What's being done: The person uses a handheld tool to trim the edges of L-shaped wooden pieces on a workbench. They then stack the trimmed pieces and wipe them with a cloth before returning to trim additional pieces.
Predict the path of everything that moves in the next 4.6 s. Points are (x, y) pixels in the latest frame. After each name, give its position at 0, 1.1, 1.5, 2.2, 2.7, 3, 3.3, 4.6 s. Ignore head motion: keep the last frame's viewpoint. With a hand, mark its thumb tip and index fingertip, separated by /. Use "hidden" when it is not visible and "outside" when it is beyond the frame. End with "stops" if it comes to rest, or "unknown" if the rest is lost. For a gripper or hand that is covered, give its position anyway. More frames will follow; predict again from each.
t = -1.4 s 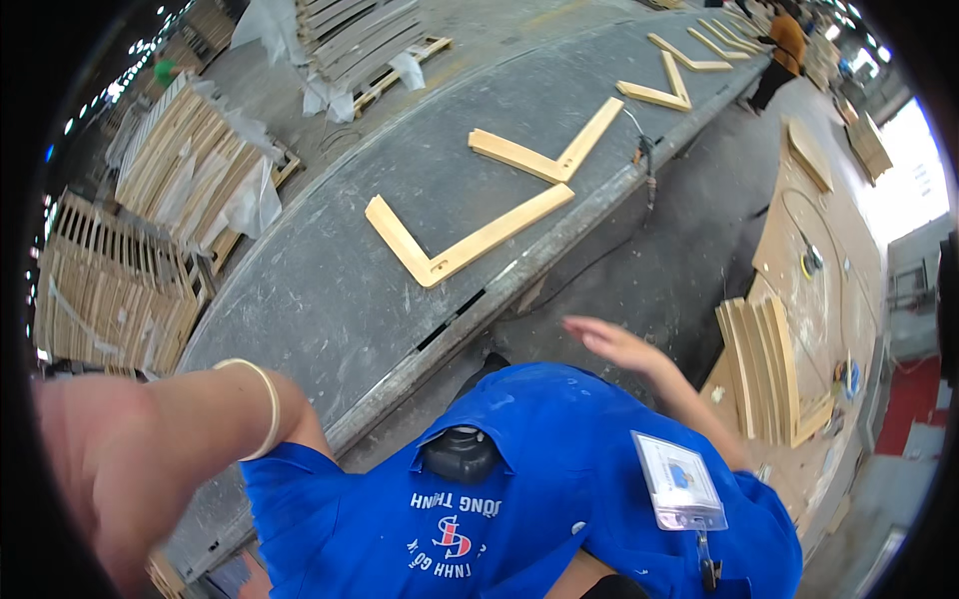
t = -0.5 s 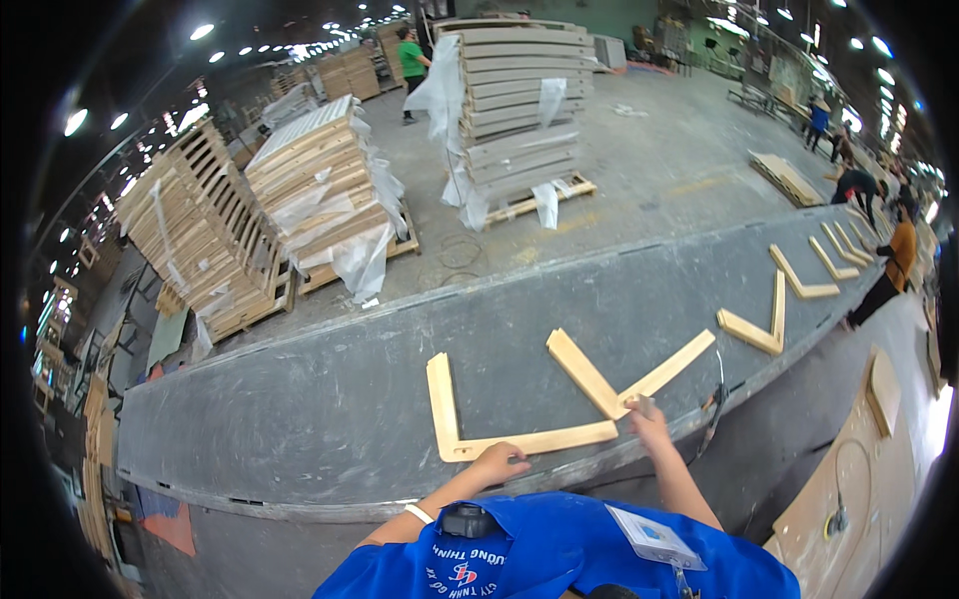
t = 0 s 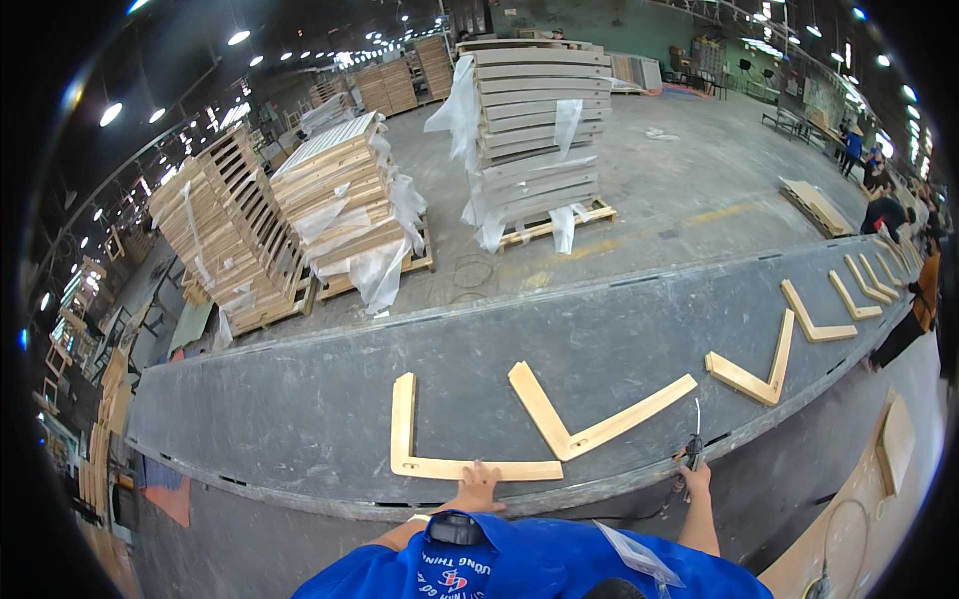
air blow gun: (694, 451) (568, 497) (503, 495) (554, 479) (555, 499) (633, 473) (571, 458) (656, 460)
L-shaped wooden piece: (435, 469) (397, 463) (405, 463) (414, 464) (408, 462) (399, 451) (396, 413) (455, 452)
left hand: (502, 505)/(497, 468) (469, 481)/(467, 457) (427, 460)/(414, 437) (423, 461)/(413, 438) (499, 492)/(503, 461) (485, 462)/(482, 435) (435, 423)/(421, 394) (470, 469)/(462, 474)
right hand: (680, 469)/(690, 463) (572, 501)/(582, 506) (507, 498)/(523, 492) (553, 468)/(562, 477) (562, 499)/(565, 515) (647, 465)/(620, 481) (589, 462)/(565, 471) (647, 458)/(645, 474)

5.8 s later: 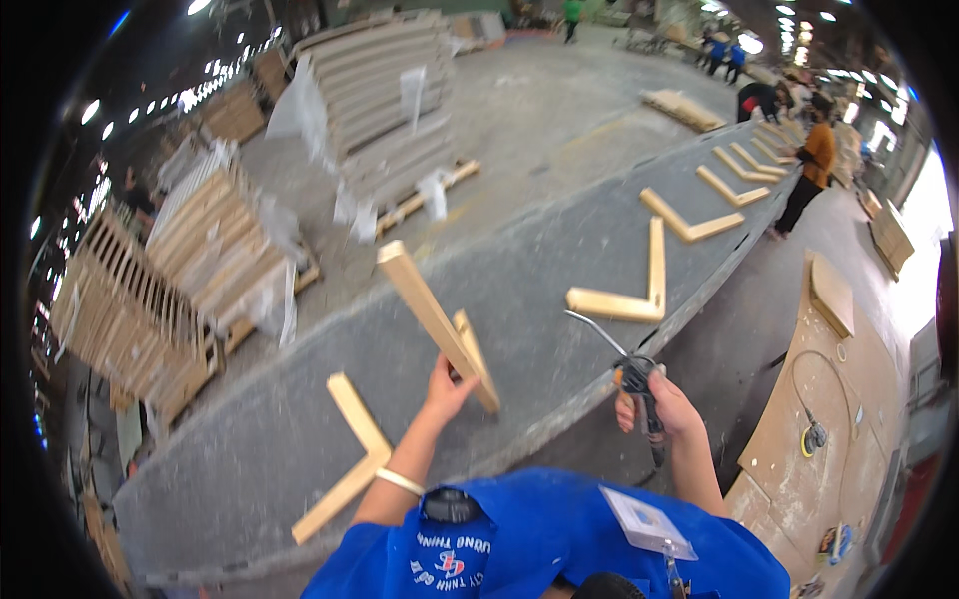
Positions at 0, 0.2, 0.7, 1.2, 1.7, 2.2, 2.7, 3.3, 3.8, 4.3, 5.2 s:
air blow gun: (637, 376) (535, 437) (512, 418) (507, 437) (482, 461) (470, 476) (472, 476) (527, 426) (655, 372) (682, 296) (713, 338)
L-shaped wooden piece: (454, 349) (445, 408) (424, 440) (355, 467) (356, 472) (364, 468) (365, 469) (363, 464) (447, 372) (441, 367) (441, 367)
L-shaped wooden piece: (656, 294) (656, 294) (656, 294) (656, 294) (656, 294) (656, 294) (656, 294) (656, 294) (656, 294) (656, 294) (632, 256)
left hand: (478, 379)/(458, 353) (435, 413)/(427, 402) (361, 456)/(379, 452) (308, 515)/(322, 506) (334, 499)/(335, 511) (371, 486)/(353, 470) (366, 488)/(351, 472) (356, 494)/(341, 477) (448, 400)/(431, 384) (543, 334)/(528, 303) (630, 285)/(613, 262)
right hand: (655, 373)/(617, 389) (547, 430)/(545, 448) (517, 411)/(526, 421) (508, 432)/(507, 448) (479, 458)/(487, 467) (471, 475)/(480, 488) (472, 474)/(483, 486) (531, 423)/(535, 428) (658, 359)/(658, 377) (682, 298)/(678, 315) (721, 338)/(702, 355)

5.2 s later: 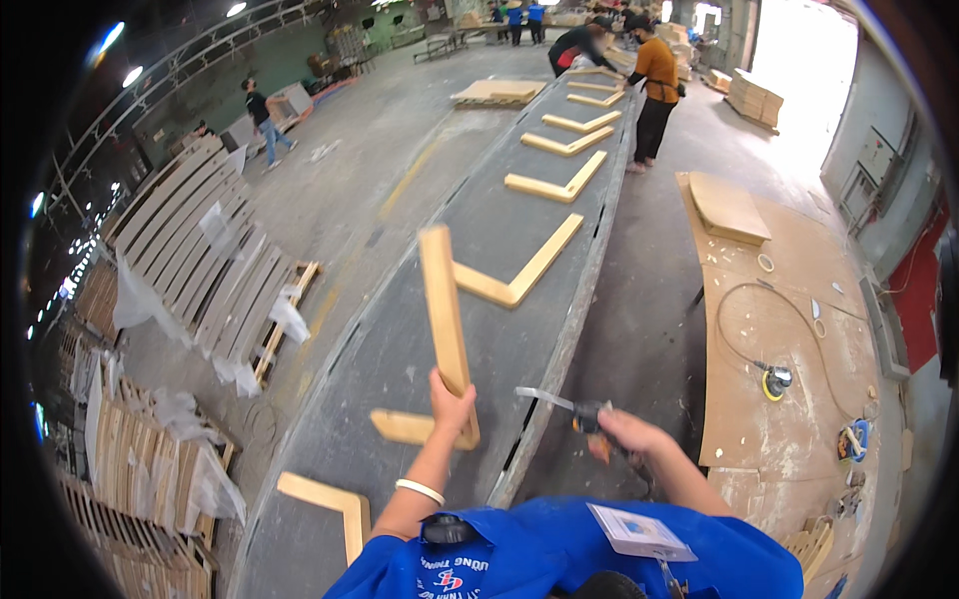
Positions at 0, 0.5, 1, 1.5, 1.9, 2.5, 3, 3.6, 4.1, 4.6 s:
air blow gun: (590, 416) (515, 481) (517, 475) (502, 509) (520, 515) (570, 486) (528, 512) (530, 515) (519, 516) (515, 521)
L-shaped wooden piece: (453, 364) (449, 476) (464, 491) (463, 495) (458, 499) (425, 522) (338, 552) (338, 553) (339, 554) (339, 562)
left hand: (471, 386)/(442, 370) (428, 498)/(425, 494) (475, 518)/(475, 525) (429, 572)/(408, 555) (434, 555)/(412, 543) (424, 558)/(400, 549) (361, 590)/(340, 589) (364, 591)/(344, 589) (365, 571)/(344, 567) outside
right hand: (599, 417)/(586, 439) (517, 472)/(535, 476) (514, 472)/(527, 465) (503, 510)/(519, 509) (519, 511)/(537, 511) (572, 483)/(574, 495) (525, 511)/(536, 519) (527, 514)/(536, 519) (517, 518)/(528, 522) (510, 521)/(525, 520)

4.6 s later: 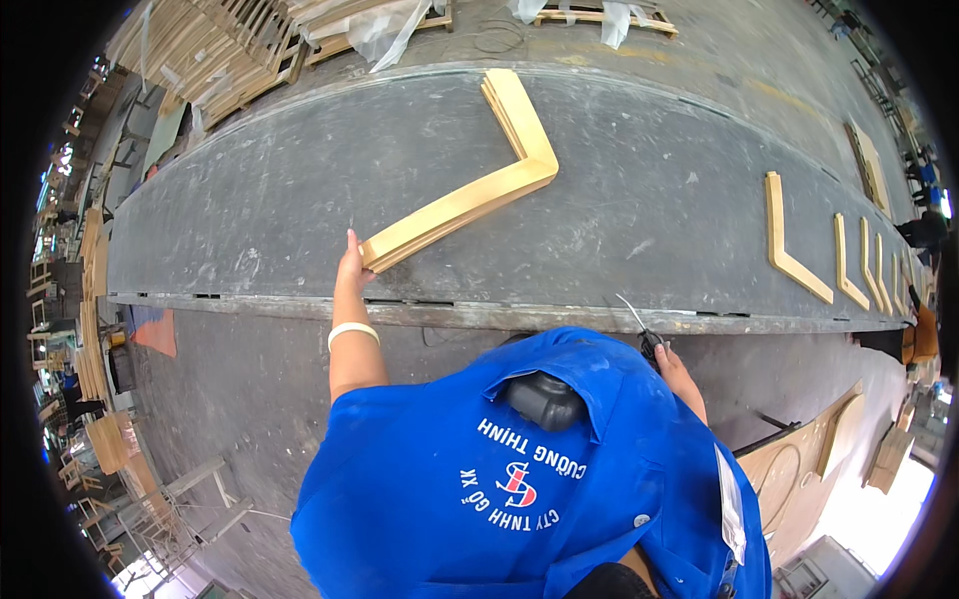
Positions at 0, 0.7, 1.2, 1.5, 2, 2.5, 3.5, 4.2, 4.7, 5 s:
air blow gun: (652, 346) (625, 325) (716, 277) (757, 288) (772, 328) (791, 350) (770, 323) (734, 287) (714, 340) (696, 335)
L-shaped wooden piece: (787, 265) (787, 265) (787, 265) (787, 265) (788, 267) (770, 255) (798, 239) (684, 249) (650, 237) (511, 166)
left hand: (354, 227)/(362, 245) (386, 237)/(364, 236) (533, 209)/(529, 185) (646, 242)/(652, 223) (735, 259)/(753, 239) (705, 240)/(723, 224) (730, 228)/(716, 188) (613, 264)/(609, 235) (594, 255)/(589, 228) (450, 210)/(432, 183)
right hand: (658, 344)/(649, 353) (632, 324)/(629, 328) (721, 277)/(709, 287) (763, 288)/(751, 299) (774, 328)/(761, 333) (794, 346)/(779, 351) (780, 324)/(760, 335) (737, 289)/(732, 305) (723, 337)/(704, 348) (707, 332)/(687, 342)

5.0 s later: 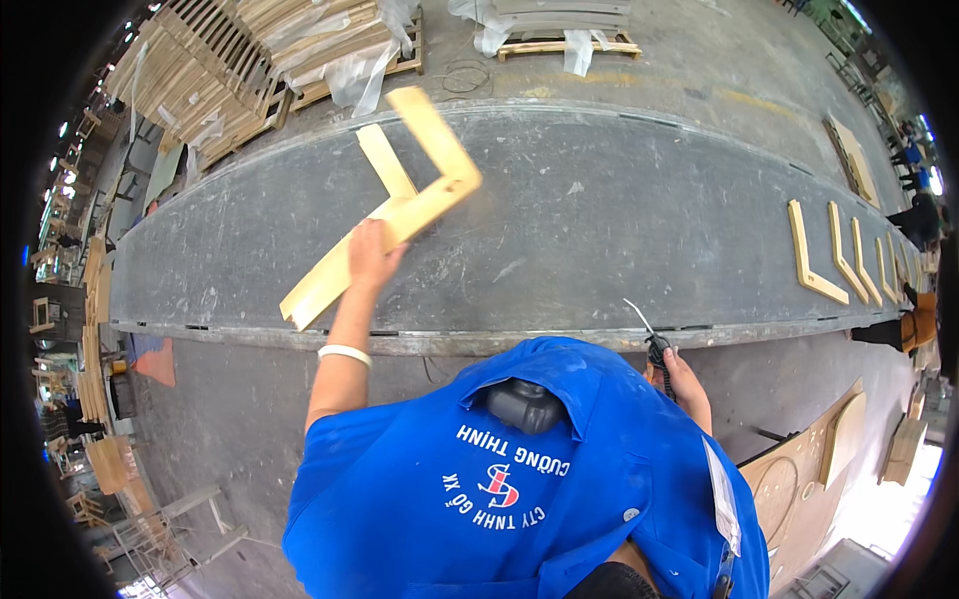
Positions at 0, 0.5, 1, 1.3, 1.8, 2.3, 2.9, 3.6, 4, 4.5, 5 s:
air blow gun: (658, 352) (659, 342) (654, 350) (662, 355) (779, 337) (807, 327) (793, 364) (788, 343) (819, 325) (695, 318) (705, 327)
L-shaped wooden piece: (430, 202) (378, 215) (374, 209) (358, 206) (310, 218) stops
L-shaped wooden piece: (814, 282) (814, 282) (814, 282) (814, 282) (814, 282) (814, 282) (802, 280) (773, 253) (766, 222) (626, 253) (606, 260)
left hand: (402, 247)/(383, 223) (348, 254)/(335, 233) (376, 236)/(361, 213) (362, 232)/(350, 209) (489, 194)/(481, 174) (710, 225)/(716, 215) (768, 275)/(784, 272) (739, 259)/(743, 241) (723, 237)/(727, 203) (554, 261)/(555, 260) (546, 284)/(540, 256)
right hand: (668, 347)/(650, 360) (667, 338)/(652, 354) (658, 349)/(646, 361) (666, 356)/(655, 369) (782, 338)/(765, 342) (808, 321)/(795, 330) (796, 363)/(784, 366) (792, 341)/(777, 346) (825, 331)/(803, 328) (699, 320)/(693, 332) (696, 331)/(694, 331)

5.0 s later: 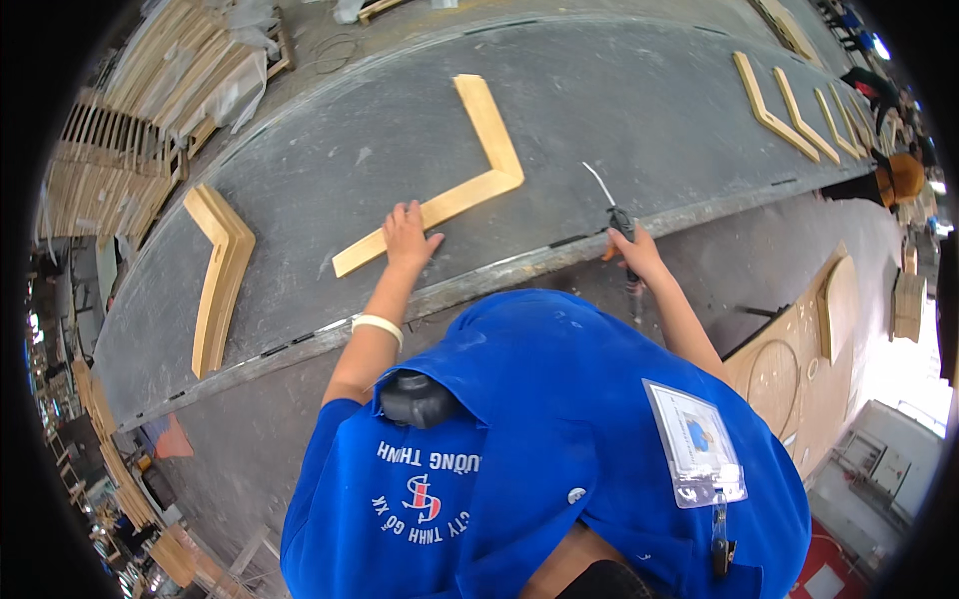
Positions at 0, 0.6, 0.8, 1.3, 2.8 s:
air blow gun: (620, 226) (585, 232) (586, 228) hidden (432, 294)
L-shaped wooden piece: (472, 192) (507, 217) (503, 246) (371, 345) (179, 326)
small sanding cloth: hidden hidden hidden (508, 239) (247, 263)
left hand: (433, 235)/(415, 210) (460, 268)/(438, 247) (453, 304)/(426, 281) (368, 381)/(335, 365) (187, 408)/(192, 403)
right hand: (611, 233)/(612, 233) (579, 237)/(582, 220) (578, 237)/(584, 220) (494, 222)/(472, 212) (225, 250)/(232, 252)

